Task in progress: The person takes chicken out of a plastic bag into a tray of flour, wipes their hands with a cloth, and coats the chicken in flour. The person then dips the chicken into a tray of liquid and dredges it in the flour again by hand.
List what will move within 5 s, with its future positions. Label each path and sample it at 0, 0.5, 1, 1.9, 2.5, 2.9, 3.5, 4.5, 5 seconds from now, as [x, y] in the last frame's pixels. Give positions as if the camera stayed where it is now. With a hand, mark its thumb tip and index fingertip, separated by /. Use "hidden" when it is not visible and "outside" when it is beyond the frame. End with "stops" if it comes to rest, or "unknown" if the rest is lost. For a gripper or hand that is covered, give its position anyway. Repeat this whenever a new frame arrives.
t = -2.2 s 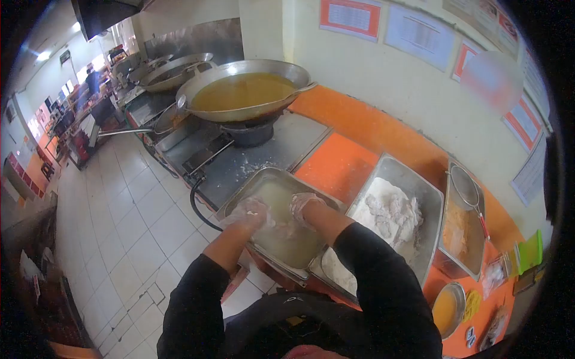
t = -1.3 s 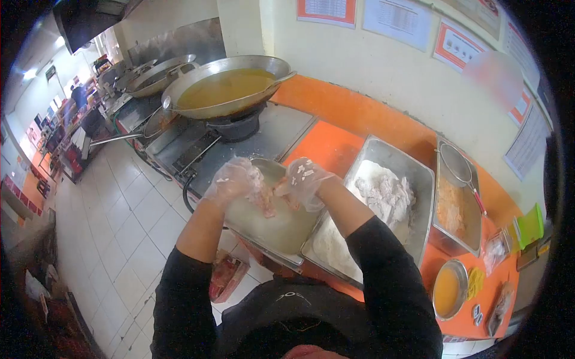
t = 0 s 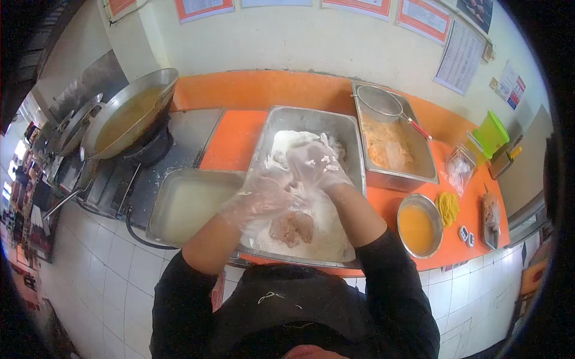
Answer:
small chicken pieces: hidden hidden hidden hidden hidden hidden [294, 183] [206, 190] [196, 210]
chicken piece: hidden hidden hidden hidden hidden hidden hidden [250, 165] [231, 192]
left hand: [301, 201]/[293, 185] [300, 173]/[298, 168] [286, 143]/[284, 138] [303, 141]/[309, 135] [312, 152]/[313, 142] [319, 152]/[318, 140] [288, 178]/[284, 174] [197, 182]/[193, 181] [181, 219]/[180, 218]
right hand: [300, 164]/[302, 157] [283, 130]/[298, 114] [314, 145]/[321, 138] [315, 163]/[314, 142] [310, 149]/[318, 136] [307, 153]/[316, 136] unknown

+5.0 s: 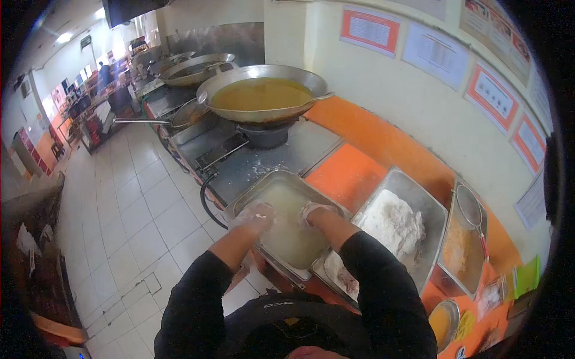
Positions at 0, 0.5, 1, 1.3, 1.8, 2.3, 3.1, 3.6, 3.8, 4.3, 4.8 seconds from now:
raw chicken pieces: [347, 279] [347, 279] [347, 279] [347, 279] [347, 279] [347, 279] [350, 287] [358, 290] [358, 290] [367, 282] [356, 282]
small chicken pieces: [290, 218] [269, 224] [282, 203] [339, 198] [360, 288] [360, 288] hidden hidden hidden hidden hidden
chicken piece: [332, 223] [305, 229] [316, 220] [356, 214] [376, 298] [376, 298] [376, 298] [386, 300] hidden hidden hidden
left hand: [270, 216]/[268, 214] [268, 211]/[266, 211] [285, 186]/[281, 183] [346, 192]/[338, 189] [386, 250]/[382, 237] [361, 243]/[360, 241] [346, 292]/[349, 277] [340, 280]/[344, 278] [351, 276]/[351, 273] [369, 267]/[371, 270] [355, 285]/[350, 281]
right hand: [304, 224]/[307, 219] [303, 225]/[308, 221] [325, 215]/[330, 210] [377, 223]/[380, 217] [416, 258]/[418, 254] [377, 251]/[379, 249] [362, 276]/[361, 276] [385, 278]/[384, 277] [370, 279]/[368, 278] [381, 269]/[380, 276] [362, 279]/[358, 279]

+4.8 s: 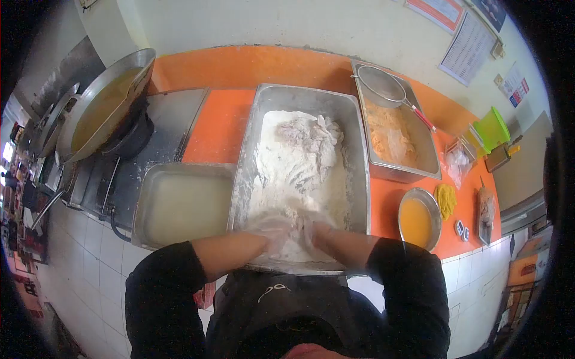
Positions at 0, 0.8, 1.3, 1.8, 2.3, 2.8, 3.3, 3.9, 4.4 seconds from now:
raw chicken pieces: [293, 226] [291, 228] [295, 208] [289, 201] [295, 228] [298, 219] [290, 233] [294, 227] [294, 214]
left hand: [289, 235]/[282, 232] [293, 241]/[288, 233] [286, 219]/[281, 208] [286, 213]/[280, 200] [287, 237]/[286, 215] [271, 209]/[268, 199] [278, 229]/[280, 216] [283, 223]/[284, 209] [281, 198]/[276, 188]
right hand: [296, 221]/[294, 221] [295, 238]/[297, 235] [297, 219]/[297, 210] [291, 213]/[288, 197] [299, 224]/[300, 213] [312, 208]/[311, 205] [299, 214]/[297, 212] [304, 242]/[305, 236] [307, 215]/[302, 215]

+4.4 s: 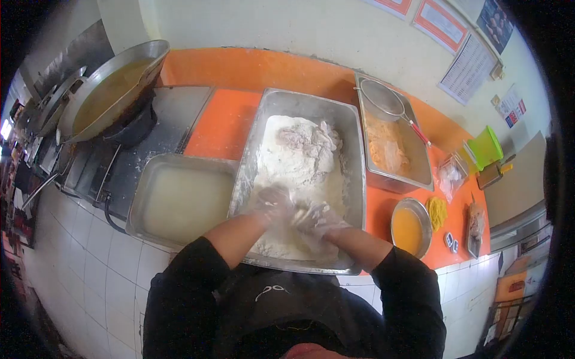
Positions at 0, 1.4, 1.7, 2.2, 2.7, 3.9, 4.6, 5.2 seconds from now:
raw chicken pieces: [292, 214] [289, 188] [288, 189] [295, 202] [281, 204] [289, 230] [287, 229] [284, 226]
left hand: [280, 198]/[275, 188] [283, 182]/[289, 179] [287, 196]/[292, 191] [287, 205]/[294, 196] [278, 194]/[281, 186] [281, 233]/[277, 227] [263, 219]/[262, 210] [272, 221]/[266, 213]
right hand: [305, 215]/[300, 215] [308, 179]/[311, 184] [289, 186]/[286, 181] [301, 183]/[304, 177] [281, 208]/[277, 203] [304, 227]/[298, 217] [304, 223]/[301, 212] [285, 249]/[279, 246]

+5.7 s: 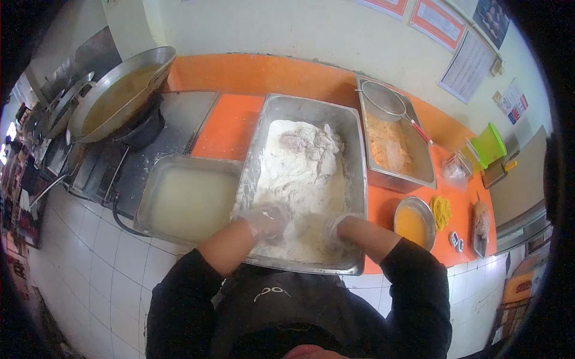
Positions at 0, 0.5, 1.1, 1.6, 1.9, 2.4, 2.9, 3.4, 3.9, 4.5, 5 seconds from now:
raw chicken pieces: [287, 224] [283, 205] [290, 215] [287, 198] [277, 210] [286, 207] [291, 212] [280, 196] [140, 130] [95, 98] [99, 123]
chicken piece: [327, 164] [327, 164] [327, 164] [327, 164] hidden hidden hidden [318, 163] [302, 155] [103, 71] [119, 110]
left hand: [282, 223]/[283, 214] [277, 213]/[273, 205] [291, 226]/[286, 219] [287, 201]/[281, 191] [285, 212]/[272, 193] [291, 212]/[287, 195] [301, 215]/[299, 206] [280, 194]/[267, 182] [142, 108]/[149, 113] [97, 91]/[97, 94] [93, 115]/[95, 111]
right hand: [331, 236]/[329, 232] [306, 196]/[303, 188] [307, 200]/[305, 193] [308, 201]/[302, 194] [303, 177]/[302, 160] [312, 155]/[307, 137] [310, 161]/[308, 138] [310, 159]/[308, 141] [302, 139]/[297, 131] [108, 88]/[103, 70] [119, 94]/[124, 88]

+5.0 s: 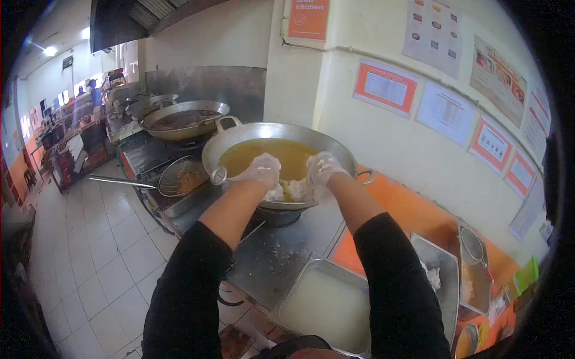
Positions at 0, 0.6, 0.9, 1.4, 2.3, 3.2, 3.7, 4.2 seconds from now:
bunch of chicken pieces: [419, 276] [419, 276] [419, 276] [417, 279] [403, 286] [362, 300] [341, 305] [424, 306]
left hand: [271, 177]/[270, 172] [401, 260]/[401, 251] [421, 266]/[423, 265] [415, 271]/[412, 268] [412, 285]/[397, 281] [305, 297]/[297, 292] [328, 300]/[321, 293] [420, 308]/[417, 303]
right hand: [311, 176]/[314, 170] [448, 262]/[447, 264] [432, 291]/[433, 290] [423, 284]/[423, 285] [438, 276]/[437, 275] [350, 303]/[349, 301] [375, 304]/[371, 301] [436, 308]/[439, 305]

